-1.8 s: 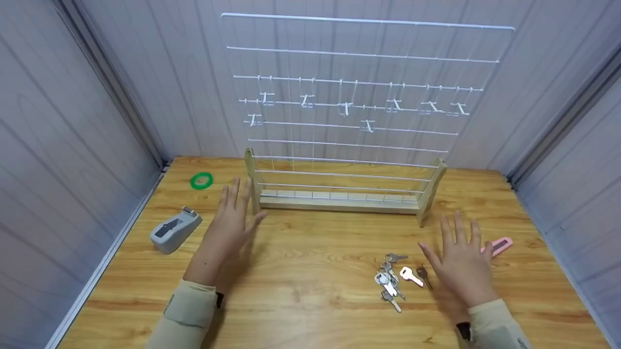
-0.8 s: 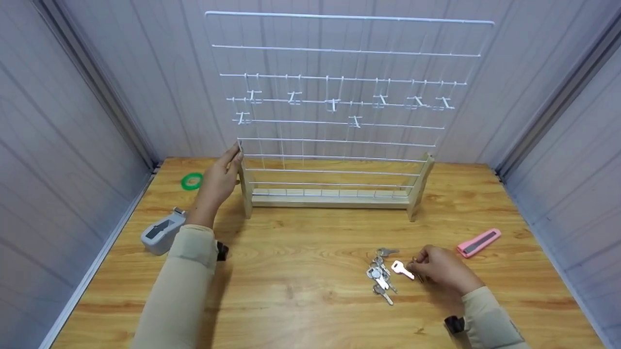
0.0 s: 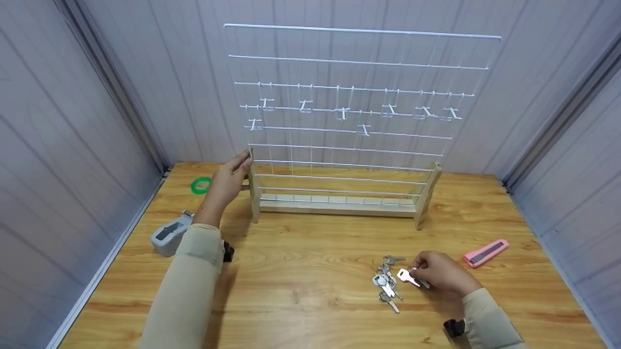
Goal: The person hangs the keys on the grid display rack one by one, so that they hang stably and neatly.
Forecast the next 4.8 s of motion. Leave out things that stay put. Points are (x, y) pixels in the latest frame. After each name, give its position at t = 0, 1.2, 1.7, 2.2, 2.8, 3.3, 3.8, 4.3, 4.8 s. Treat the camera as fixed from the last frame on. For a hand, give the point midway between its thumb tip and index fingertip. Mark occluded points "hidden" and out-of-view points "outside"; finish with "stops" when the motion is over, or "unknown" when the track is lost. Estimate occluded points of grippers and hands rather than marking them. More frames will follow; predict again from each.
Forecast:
dark metal key with ring: (422, 280) (329, 220) (276, 171) (258, 142) stops
right hand: (409, 272) (316, 206) (264, 155) (250, 129) (270, 148) (334, 203) (397, 243) (398, 270) (392, 275)

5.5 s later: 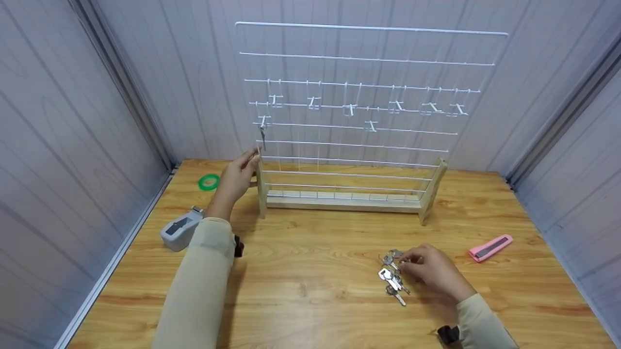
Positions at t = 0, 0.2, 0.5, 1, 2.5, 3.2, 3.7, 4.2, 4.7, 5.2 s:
shiny silver key with ring: (406, 264) (402, 258) (381, 242) (340, 212) (276, 120) stops
right hand: (396, 263) (394, 257) (378, 242) (335, 207) (272, 108) (285, 119) (340, 161) (383, 228) (389, 252) (390, 254)

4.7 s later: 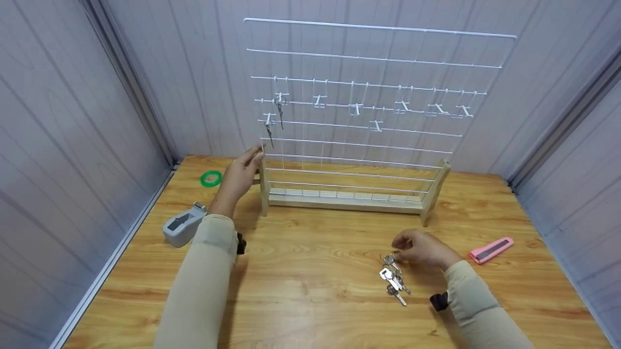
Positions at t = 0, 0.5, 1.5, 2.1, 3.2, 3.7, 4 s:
small round-headed key with ring: (399, 253) (399, 253) (399, 256) (361, 232) (313, 125) (308, 116) (316, 117)
right hand: (391, 252) (391, 254) (392, 260) (362, 220) (315, 108) stops

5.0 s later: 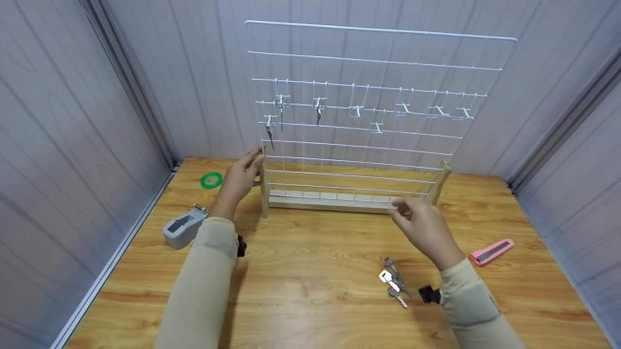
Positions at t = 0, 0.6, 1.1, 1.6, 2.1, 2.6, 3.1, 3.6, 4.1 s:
gray metal key with ring: (389, 263) (388, 263) (380, 258) (377, 255) (378, 253) (367, 229) (360, 165) (355, 132) (352, 135)
right hand: (386, 208) (385, 263) (384, 263) (373, 255) (374, 254) (361, 227) (355, 157) (352, 124) (352, 122)

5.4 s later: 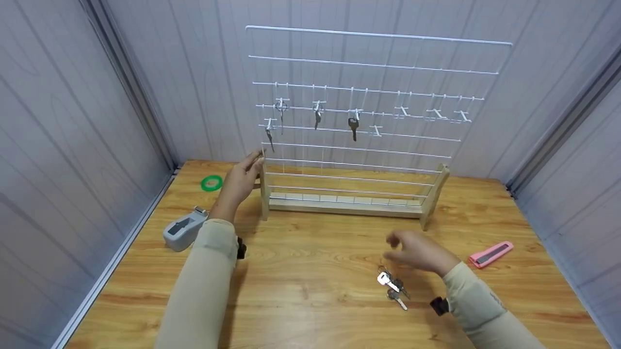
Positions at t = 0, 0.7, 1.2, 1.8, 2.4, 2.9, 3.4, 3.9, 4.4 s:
shiny square-headed key with ring: (387, 281) (386, 284) (385, 284) (388, 284) (383, 280) (379, 282) (380, 278) (374, 255) (373, 235)
right hand: (382, 247) (378, 273) (376, 275) (377, 277) (379, 272) (376, 282) (375, 281) (371, 258) (370, 241)

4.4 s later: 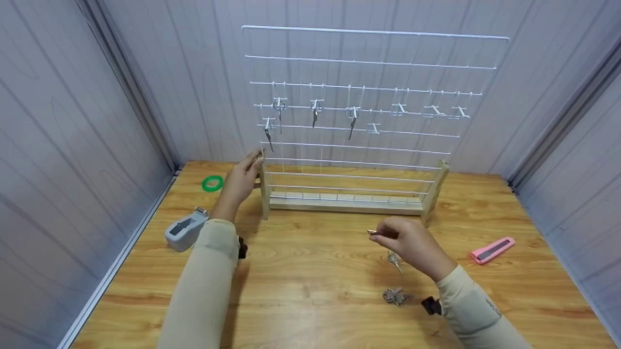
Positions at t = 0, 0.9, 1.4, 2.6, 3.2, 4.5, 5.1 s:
shiny square-headed key with ring: (373, 233) (380, 224) (373, 172) (370, 141) stops
right hand: (370, 238) (380, 218) (375, 166) (373, 134) (381, 181) (387, 256) (387, 258)

